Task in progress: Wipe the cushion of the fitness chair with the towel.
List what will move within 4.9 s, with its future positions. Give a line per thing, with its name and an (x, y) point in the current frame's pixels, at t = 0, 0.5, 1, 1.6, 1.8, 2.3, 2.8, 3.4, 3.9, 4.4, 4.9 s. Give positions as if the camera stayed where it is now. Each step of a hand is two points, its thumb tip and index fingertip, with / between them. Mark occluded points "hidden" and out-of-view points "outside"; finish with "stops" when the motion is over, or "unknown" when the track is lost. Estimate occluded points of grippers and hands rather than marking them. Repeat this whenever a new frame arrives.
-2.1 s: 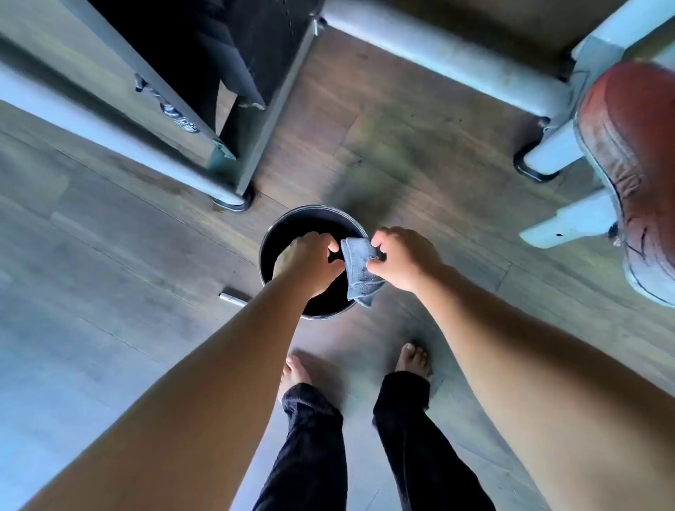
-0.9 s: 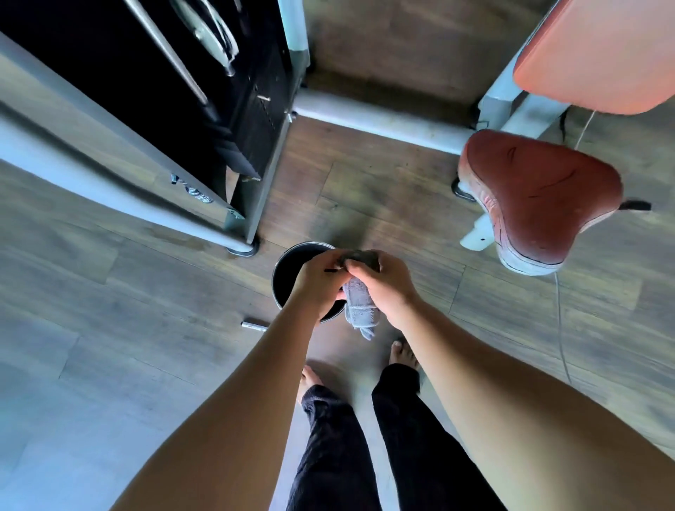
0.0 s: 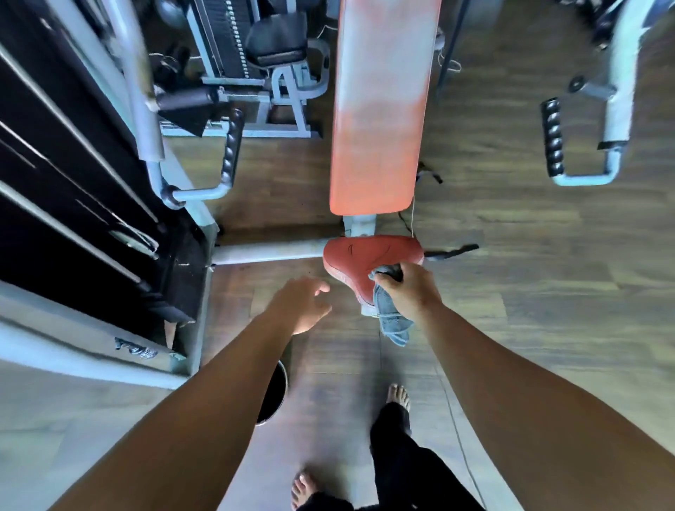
small gray towel: (391, 306) (413, 269) (388, 261) (380, 259) (376, 246) (381, 244) (383, 243) (387, 255) (393, 266) (381, 267) (372, 269)
left hand: (331, 302)/(330, 287) (370, 270)/(368, 266) (360, 266)/(355, 257) (355, 260)/(343, 247) (354, 261)/(343, 248) (355, 261)/(343, 248) (355, 260)/(343, 247) (355, 260)/(344, 247) (355, 259)/(344, 247) (354, 259)/(344, 246) (348, 262)/(338, 247)
right hand: (377, 272)/(391, 277) (401, 244)/(408, 254) (385, 261)/(391, 247) (378, 260)/(382, 248) (375, 246)/(379, 233) (382, 245)/(386, 231) (383, 249)/(390, 235) (388, 262)/(395, 248) (394, 272)/(400, 258) (378, 265)/(385, 253) (375, 271)/(373, 256)

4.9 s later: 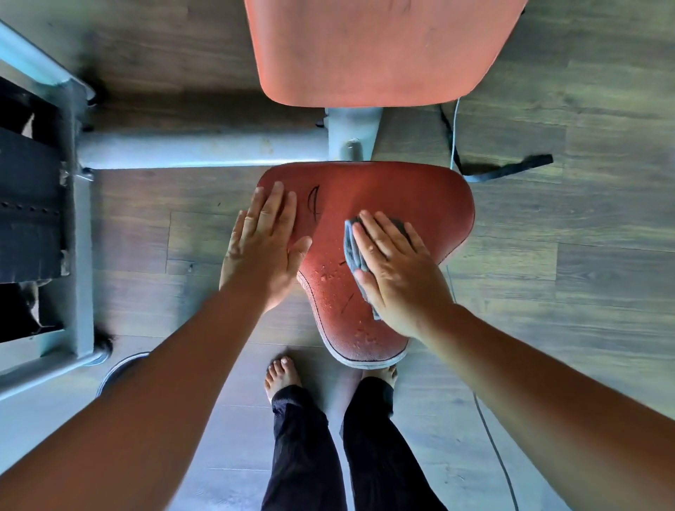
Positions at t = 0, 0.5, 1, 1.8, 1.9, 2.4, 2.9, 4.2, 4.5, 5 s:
small gray towel: (355, 258) (332, 259) (315, 242) (273, 211) (293, 257) (299, 262) (308, 289) (362, 291) (364, 278) (380, 285)
left hand: (302, 235)/(285, 192) (291, 239)/(270, 199) (283, 249)/(256, 210) (285, 264)/(248, 232) (285, 264)/(247, 233) (295, 276)/(256, 242) (304, 301)/(275, 262) (339, 313)/(329, 267) (351, 291)/(337, 248) (361, 284)/(346, 240)
right hand: (362, 266)/(362, 224) (339, 257)/(334, 214) (324, 247)/(319, 207) (281, 221)/(269, 182) (305, 260)/(285, 223) (310, 269)/(284, 236) (319, 285)/(304, 242) (373, 300)/(369, 259) (370, 300)/(375, 258) (391, 301)/(384, 259)

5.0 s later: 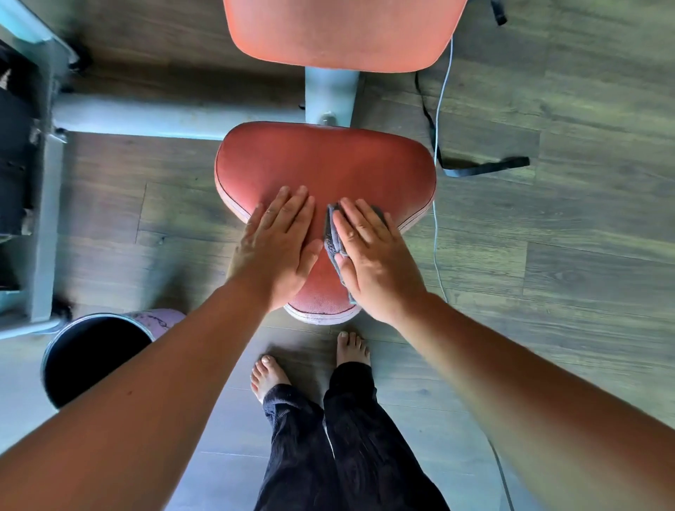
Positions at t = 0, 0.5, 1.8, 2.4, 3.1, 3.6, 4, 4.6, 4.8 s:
small gray towel: (335, 241) (343, 194) (390, 173) (356, 292) (352, 313) (387, 231) (385, 233) (354, 286) (363, 265)
left hand: (315, 237)/(306, 196) (321, 234)/(310, 192) (358, 220)/(353, 177) (358, 223)/(354, 178) (358, 226)/(351, 176) (358, 219)/(353, 174) (358, 221)/(355, 176) (358, 225)/(351, 177) (357, 229)/(350, 183)
right hand: (344, 256)/(342, 217) (353, 188)/(353, 153) (402, 171)/(404, 143) (367, 290)/(387, 257) (364, 302)/(385, 271) (395, 240)/(415, 208) (386, 246)/(408, 215) (361, 292)/(382, 257) (365, 279)/(380, 241)

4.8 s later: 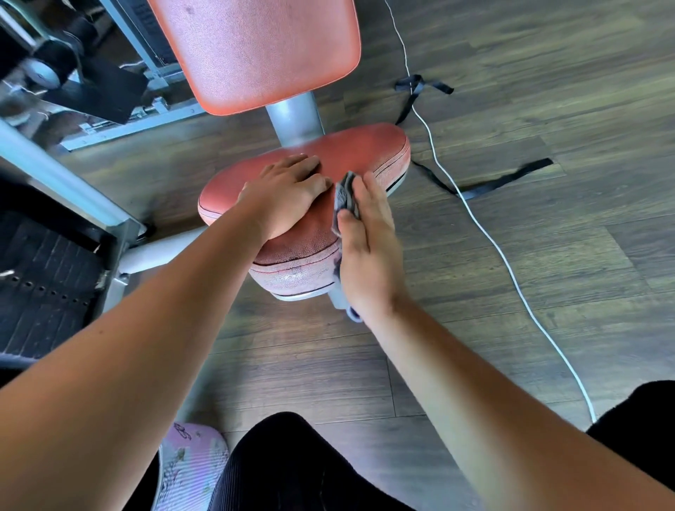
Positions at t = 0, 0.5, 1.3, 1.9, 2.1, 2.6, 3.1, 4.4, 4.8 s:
small gray towel: (343, 211) (360, 232) (268, 189) (186, 289) (236, 283) (270, 285) (255, 270) (221, 221) (232, 238)
left hand: (327, 183)/(322, 171) (306, 168)/(307, 176) (246, 166)/(269, 165) (154, 267)/(166, 270) (211, 269)/(228, 267) (252, 283)/(243, 248) (237, 265)/(230, 241) (216, 224)/(199, 221) (223, 240)/(229, 223)
right hand: (345, 215)/(355, 183) (366, 206)/(360, 175) (236, 121)/(202, 134) (253, 225)/(241, 210) (259, 233)/(245, 219) (257, 236)/(244, 221) (258, 235)/(244, 222) stops

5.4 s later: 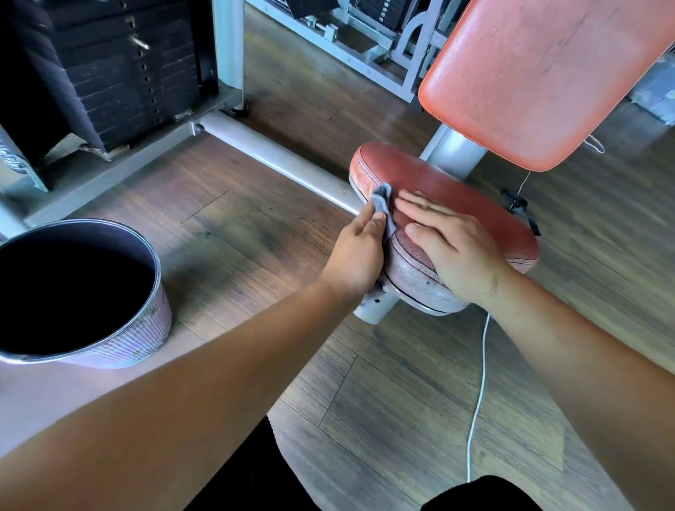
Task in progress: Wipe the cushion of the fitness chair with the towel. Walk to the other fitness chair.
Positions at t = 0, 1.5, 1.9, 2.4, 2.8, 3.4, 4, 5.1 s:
small gray towel: (385, 214) hidden hidden hidden hidden outside outside outside

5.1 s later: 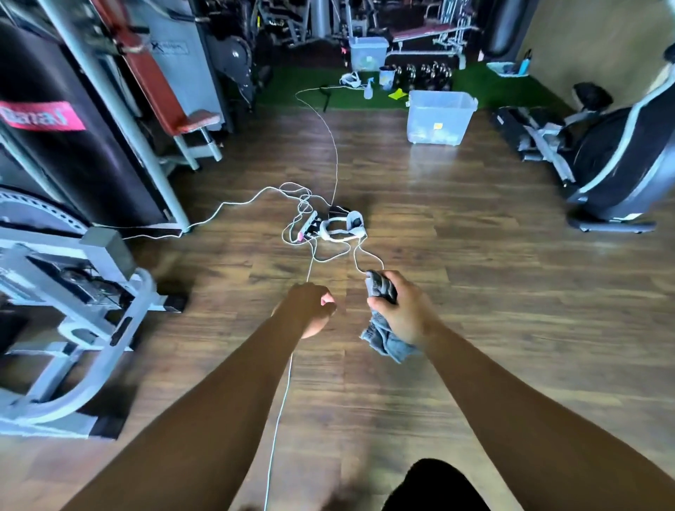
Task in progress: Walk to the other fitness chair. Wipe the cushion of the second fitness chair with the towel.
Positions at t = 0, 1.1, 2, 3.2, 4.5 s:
small gray towel: (384, 319) (277, 135) (254, 88) (229, 62) (200, 118)
left hand: (331, 299)/(331, 303) (250, 136)/(249, 141) (233, 90)/(234, 95) (214, 74)/(214, 79) (198, 121)/(190, 123)
right hand: (368, 297)/(373, 275) (268, 126)/(270, 119) (247, 80)/(247, 77) (222, 60)/(217, 58) (200, 116)/(196, 117)

